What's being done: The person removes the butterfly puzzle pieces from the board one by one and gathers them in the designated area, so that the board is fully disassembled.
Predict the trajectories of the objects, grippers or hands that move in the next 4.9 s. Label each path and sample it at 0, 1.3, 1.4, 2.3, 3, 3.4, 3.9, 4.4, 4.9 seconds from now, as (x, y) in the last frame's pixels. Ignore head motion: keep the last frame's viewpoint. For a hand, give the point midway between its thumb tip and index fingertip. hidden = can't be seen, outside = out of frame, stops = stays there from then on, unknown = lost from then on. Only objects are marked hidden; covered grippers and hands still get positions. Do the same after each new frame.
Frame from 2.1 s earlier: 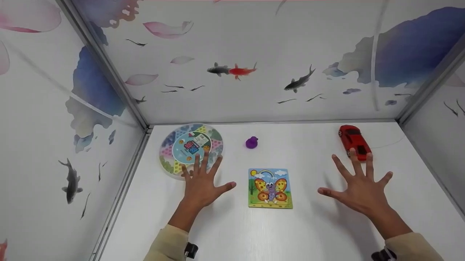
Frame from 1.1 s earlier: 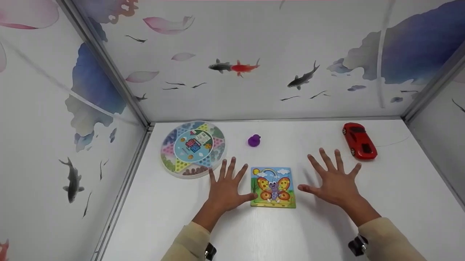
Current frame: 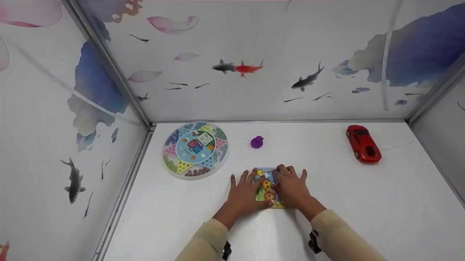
blue rainbow puzzle piece: (271, 175) (272, 175) (272, 175) (272, 174) (283, 171) (305, 172) (309, 173) stops
right hand: (275, 179) (275, 176) (275, 176) (275, 175) (284, 171) (306, 172) (310, 174) (308, 173) (281, 175)

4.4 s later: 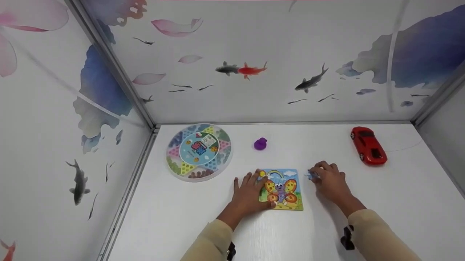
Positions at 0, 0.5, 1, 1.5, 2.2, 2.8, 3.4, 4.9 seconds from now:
yellow sun corner puzzle piece: (264, 176) (264, 176) (264, 176) (264, 176) (263, 175) (263, 173) (284, 169) (328, 175)
right hand: (312, 175) (285, 177) (268, 178) (267, 175) (268, 176) (267, 181) (284, 174) (329, 180)

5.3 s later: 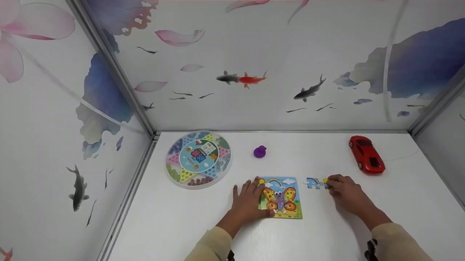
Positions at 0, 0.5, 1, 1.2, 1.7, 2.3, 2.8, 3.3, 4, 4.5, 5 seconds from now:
white cloud corner puzzle piece: (291, 183) (291, 183) (291, 183) (291, 183) (287, 183) (287, 183) (287, 183) (286, 183) (288, 183) (312, 180) (337, 179)
right hand: (329, 188) (317, 185) (292, 187) (291, 186) (288, 185) (287, 186) (287, 186) (286, 186) (289, 186) (313, 183) (336, 184)

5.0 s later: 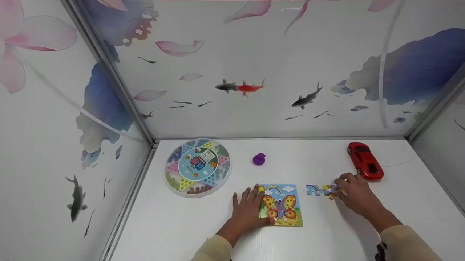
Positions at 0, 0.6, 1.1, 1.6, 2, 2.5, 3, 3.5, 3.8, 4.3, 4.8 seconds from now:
white cloud corner puzzle piece: (336, 186) (344, 189) stops
right hand: (336, 191) (346, 195) (344, 197) (342, 195) (343, 197) (341, 196) (315, 191) (281, 197) (271, 202) (265, 202) (266, 201)

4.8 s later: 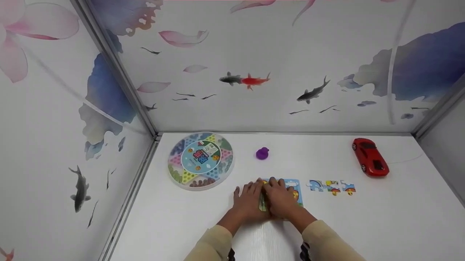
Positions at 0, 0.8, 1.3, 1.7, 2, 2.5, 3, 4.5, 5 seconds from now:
green tree and wing puzzle piece: (264, 199) (264, 198) (263, 198) (266, 196) (281, 195) (310, 198) (315, 200) stops
right hand: (268, 196) (266, 197) (267, 199) (269, 200) (283, 195) (310, 201) (316, 204) (306, 200) (281, 197)

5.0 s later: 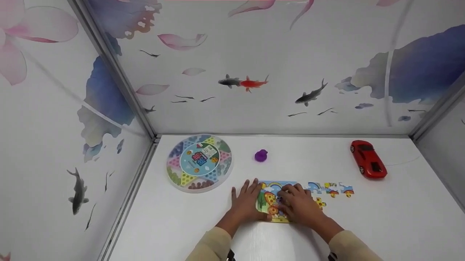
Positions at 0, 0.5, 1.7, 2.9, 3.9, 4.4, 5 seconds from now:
purple butterfly body puzzle piece: (279, 201) (279, 201) (276, 198) (284, 197) (331, 203) stops
right hand: (279, 200) (278, 200) (276, 201) (285, 197) (328, 209) (331, 213) (331, 214)

